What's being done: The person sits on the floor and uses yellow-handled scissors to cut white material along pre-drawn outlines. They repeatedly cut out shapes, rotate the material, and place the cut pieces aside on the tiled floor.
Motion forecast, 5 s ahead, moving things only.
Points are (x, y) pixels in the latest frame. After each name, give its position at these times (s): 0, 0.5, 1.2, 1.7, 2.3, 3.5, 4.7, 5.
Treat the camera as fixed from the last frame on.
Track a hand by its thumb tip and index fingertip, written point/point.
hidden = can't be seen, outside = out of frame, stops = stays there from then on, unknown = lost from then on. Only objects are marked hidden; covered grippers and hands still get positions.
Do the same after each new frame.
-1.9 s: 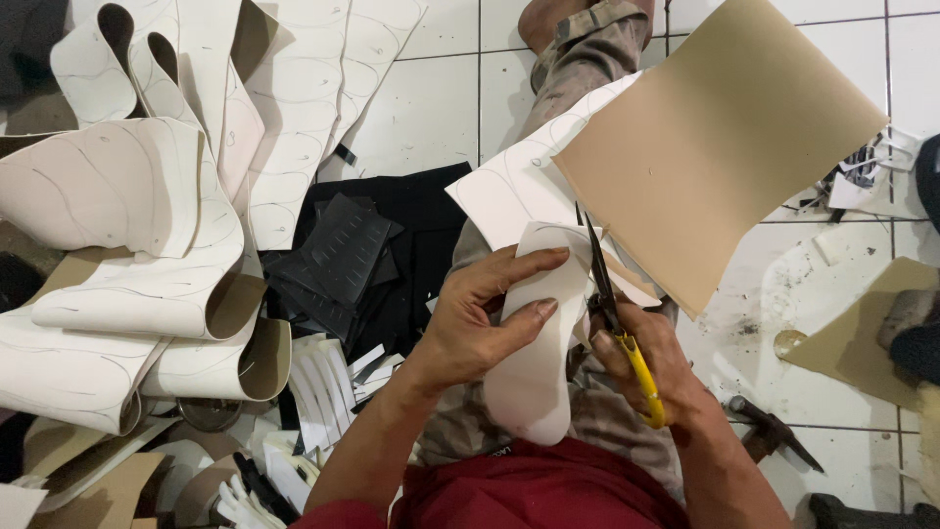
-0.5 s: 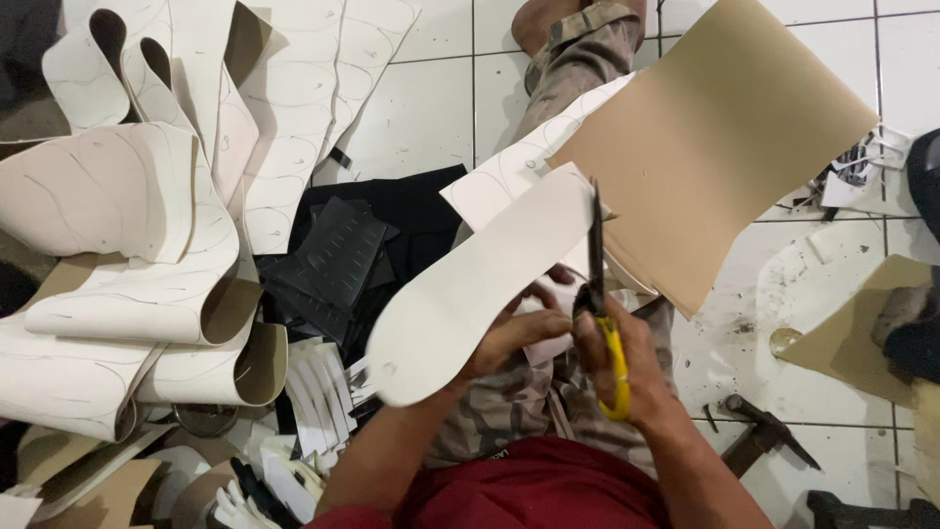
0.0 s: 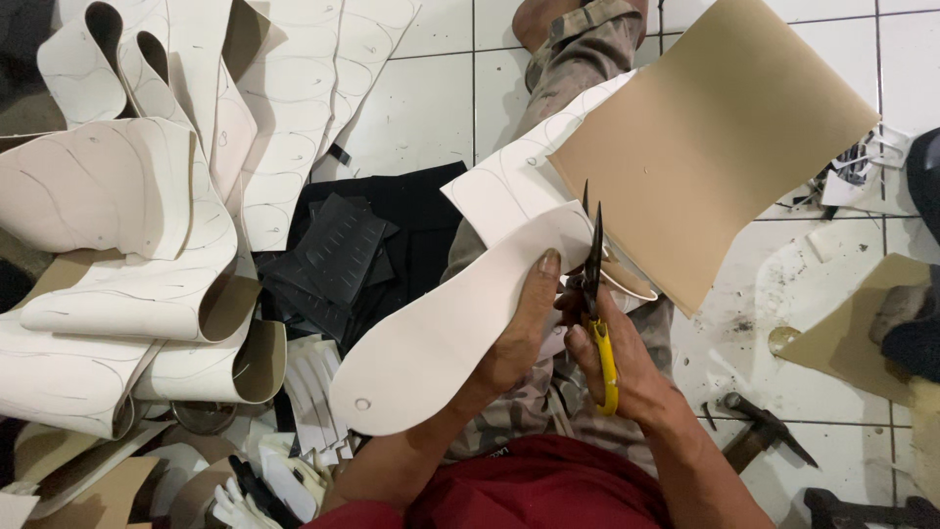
yellow-handled scissors: (593, 306) (603, 311) (605, 311) (586, 306) (600, 304) (603, 310) (615, 321) (621, 324)
white insole cutout: (458, 320) (447, 308) (434, 249) (465, 220) (480, 210) (490, 186) (492, 171) (496, 170)
left hand: (549, 283)/(549, 257) (553, 251)/(557, 288) (537, 251)/(527, 226) (570, 247)/(543, 221) (571, 261)/(544, 229) (573, 250)/(544, 210) (555, 257)/(537, 210) (560, 263)/(545, 215)
right hand: (574, 320)/(562, 303) (587, 319)/(574, 321) (593, 322)/(584, 335) (577, 319)/(562, 329) (587, 316)/(577, 320) (593, 321)/(584, 328) (605, 339)/(612, 346) (613, 337)/(616, 347)

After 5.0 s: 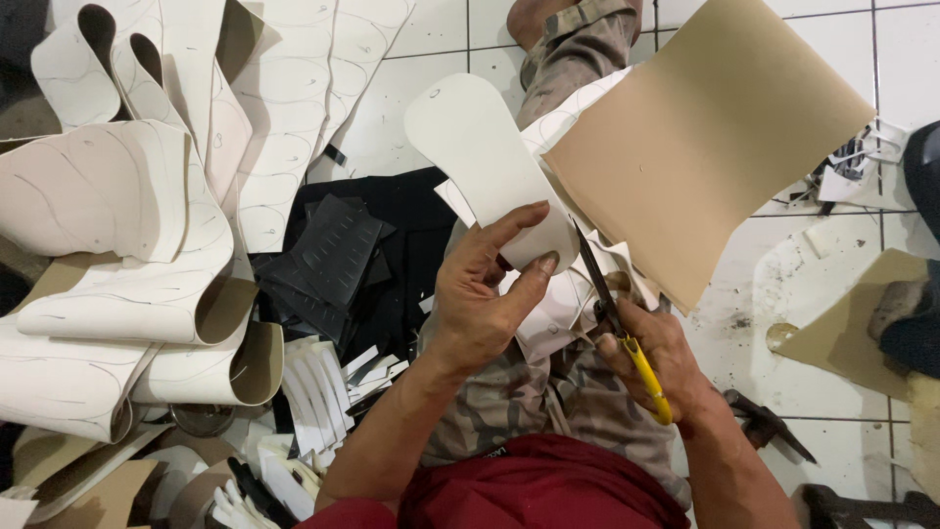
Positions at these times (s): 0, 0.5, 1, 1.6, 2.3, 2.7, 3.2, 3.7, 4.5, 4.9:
yellow-handled scissors: (617, 323) (603, 323) (598, 323) (596, 322) (620, 326) (620, 325) (629, 370) (583, 388) (572, 381) (572, 371)
white insole cutout: (489, 170) (491, 171) (488, 169) (483, 173) (427, 64) stops
folded white and tan sheet with drawn outlines: (655, 159) (655, 159) (655, 159) (655, 159) (655, 159) (653, 162) (653, 149) (631, 173) (621, 191) (615, 188)
left hand: (553, 263)/(538, 215) (547, 257)/(534, 218) (547, 258)/(529, 212) (540, 257)/(522, 209) (389, 188)/(366, 169) (521, 283)/(516, 246) (505, 202)/(511, 175) (517, 280)/(500, 227) (513, 317)/(496, 269) (487, 290)/(472, 242)
right hand: (609, 337)/(613, 346) (590, 342)/(584, 339) (593, 334)/(584, 345) (584, 334)/(578, 349) (603, 335)/(598, 354) (591, 335)/(598, 347) (614, 378)/(611, 394) (578, 395)/(555, 403) (564, 378)/(547, 406) (580, 376)/(568, 414)

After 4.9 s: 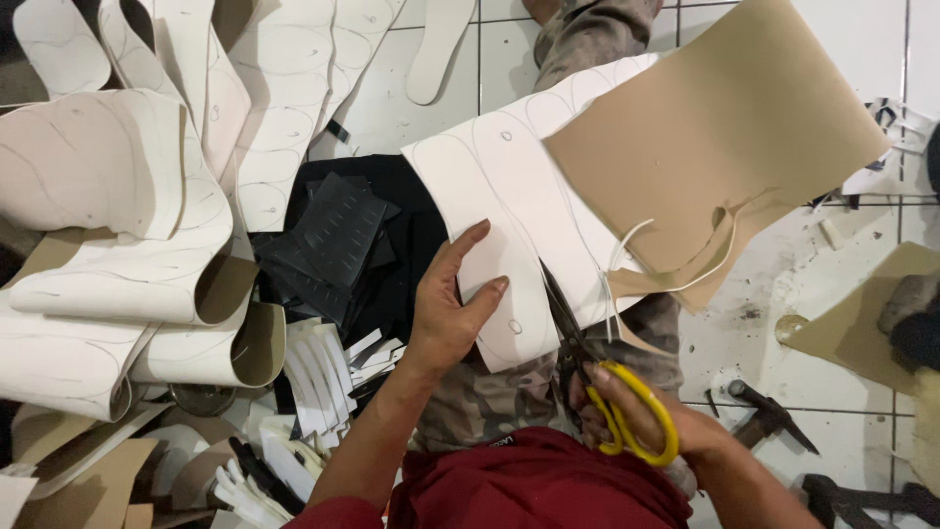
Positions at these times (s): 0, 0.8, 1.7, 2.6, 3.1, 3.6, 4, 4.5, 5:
yellow-handled scissors: (585, 361) (581, 332) (565, 306) (555, 297) (562, 361) (569, 360) (570, 355) (575, 346) (576, 345)
white insole cutout: hidden hidden hidden (466, 248) (421, 203) (417, 207) (412, 203) (442, 205) (449, 201)
folded white and tan sheet with drawn outlines: (640, 173) (636, 181) (646, 182) (678, 174) stops
left hand: (501, 277)/(486, 227) (501, 277)/(472, 210) (512, 295)/(485, 226) (503, 306)/(478, 245) (485, 275)/(430, 209) (494, 274)/(446, 219) (490, 275)/(443, 220) (517, 295)/(485, 235) (511, 297)/(480, 234)
right hand: (592, 367)/(578, 405) (566, 325)/(553, 350) (562, 313)/(556, 343) (516, 318)/(507, 305) (555, 393)/(521, 315) (556, 372)/(552, 376) (555, 366)/(569, 376) (556, 357)/(555, 357) (562, 355)/(578, 367)

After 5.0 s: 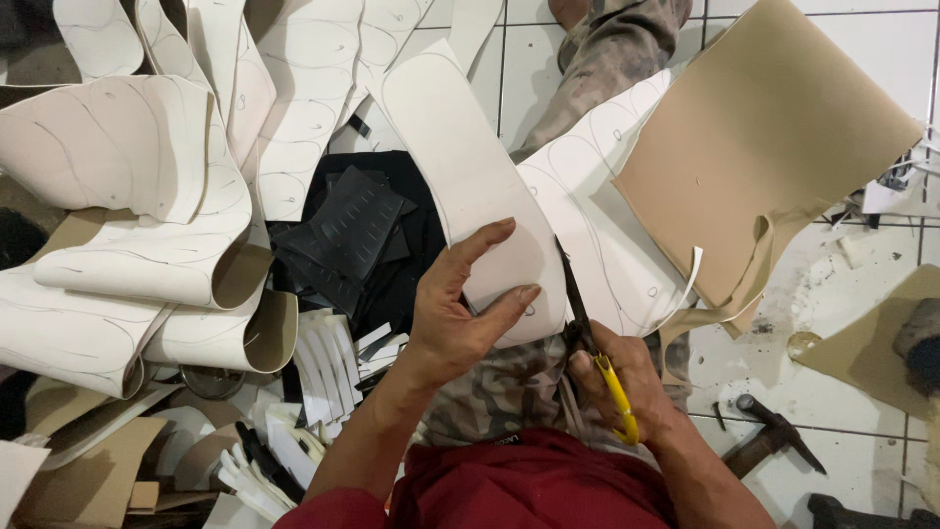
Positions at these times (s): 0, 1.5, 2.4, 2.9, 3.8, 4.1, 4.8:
yellow-handled scissors: (590, 345) (593, 336) (593, 338) (592, 333) (595, 330) (601, 327) (611, 317)
white insole cutout: (476, 194) (516, 263) (515, 259) (533, 292) (546, 313) (556, 329) (553, 328)
left hand: (532, 292)/(505, 228) (525, 288)/(518, 222) (528, 288)/(518, 222) (532, 289)/(529, 225) (541, 288)/(531, 219) (553, 300)/(550, 233) (562, 310)/(568, 251)
right hand: (576, 354)/(590, 368) (580, 361)/(579, 349) (576, 353)/(584, 355) (584, 368)/(570, 340) (564, 359)/(566, 338) (567, 348)/(559, 335) (593, 325)/(578, 315)

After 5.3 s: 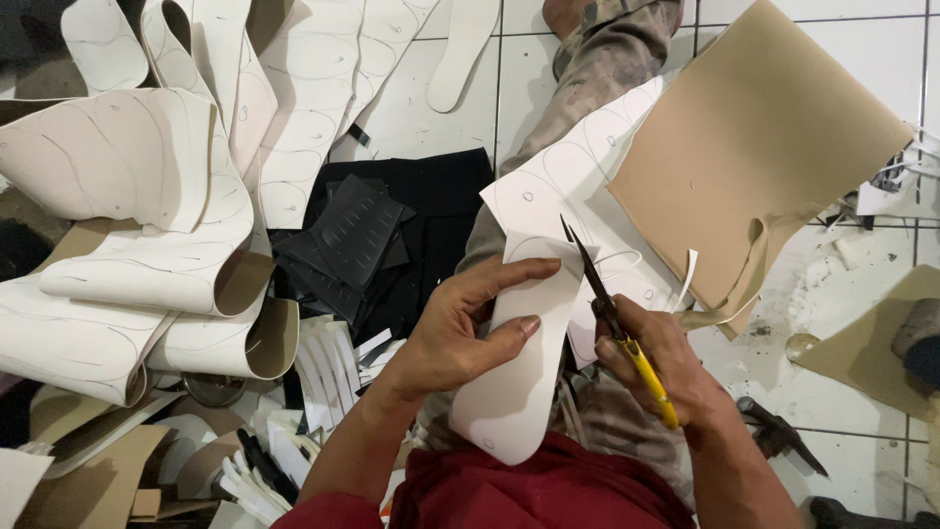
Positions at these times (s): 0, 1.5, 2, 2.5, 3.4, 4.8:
yellow-handled scissors: (614, 323) (603, 318) (610, 325) (604, 314) (599, 320) (603, 348)
white insole cutout: (521, 345) (459, 296) (459, 283) (482, 197) (487, 209) (485, 190)
left hand: (535, 322)/(551, 263) (589, 267)/(558, 260) (578, 268)/(559, 266) (529, 241)/(487, 215) (567, 275)/(539, 241) (511, 260)/(514, 217)
right hand: (600, 343)/(613, 343) (586, 323)/(571, 318) (597, 332)/(588, 343) (594, 320)/(582, 333) (585, 325)/(573, 331) (587, 362)/(610, 374)

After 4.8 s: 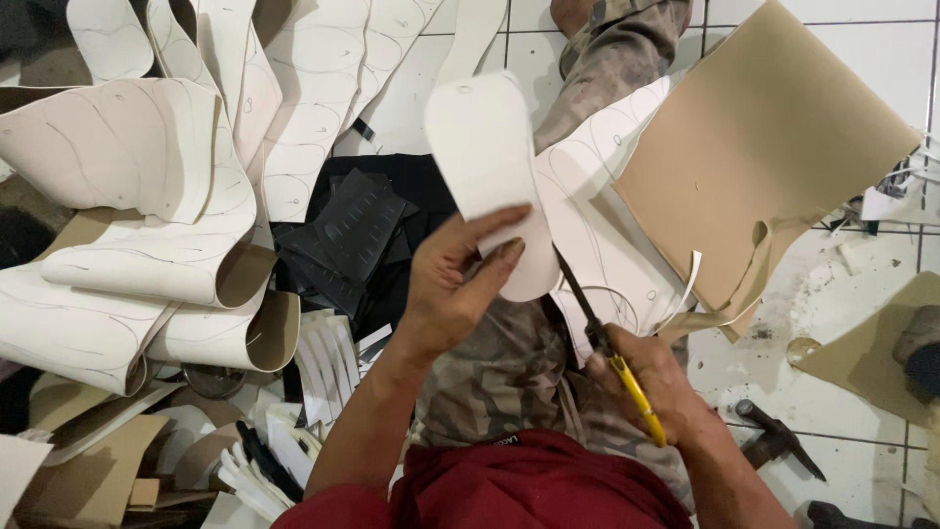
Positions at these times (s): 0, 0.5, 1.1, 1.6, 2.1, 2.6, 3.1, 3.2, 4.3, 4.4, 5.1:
yellow-handled scissors: (605, 347) (603, 340) (611, 347) (628, 380) (609, 301) (614, 304) (623, 326) (621, 326) (617, 326) (619, 325) (628, 320)
white insole cutout: (492, 184) (511, 173) (522, 199) (540, 213) (557, 246) (562, 251) (577, 294) (574, 291) (559, 317) (562, 308) (564, 335)
left hand: (517, 255)/(521, 212) (542, 274)/(534, 209) (544, 270)/(543, 207) (560, 283)/(551, 211) (566, 281)/(568, 213) (574, 287)/(566, 215) (570, 282)/(560, 215) (570, 281)/(560, 215) (569, 289)/(571, 237) (571, 292)/(573, 240) (576, 311)/(595, 261)
right hand: (590, 360)/(612, 373) (584, 348)/(596, 356) (586, 361)/(576, 326) (603, 360)/(596, 352) (609, 373)/(594, 336) (592, 362)/(590, 336) (596, 337)/(581, 318) (597, 335)/(587, 326) (606, 340)/(606, 333) (604, 335)/(605, 330) (614, 333)/(596, 315)

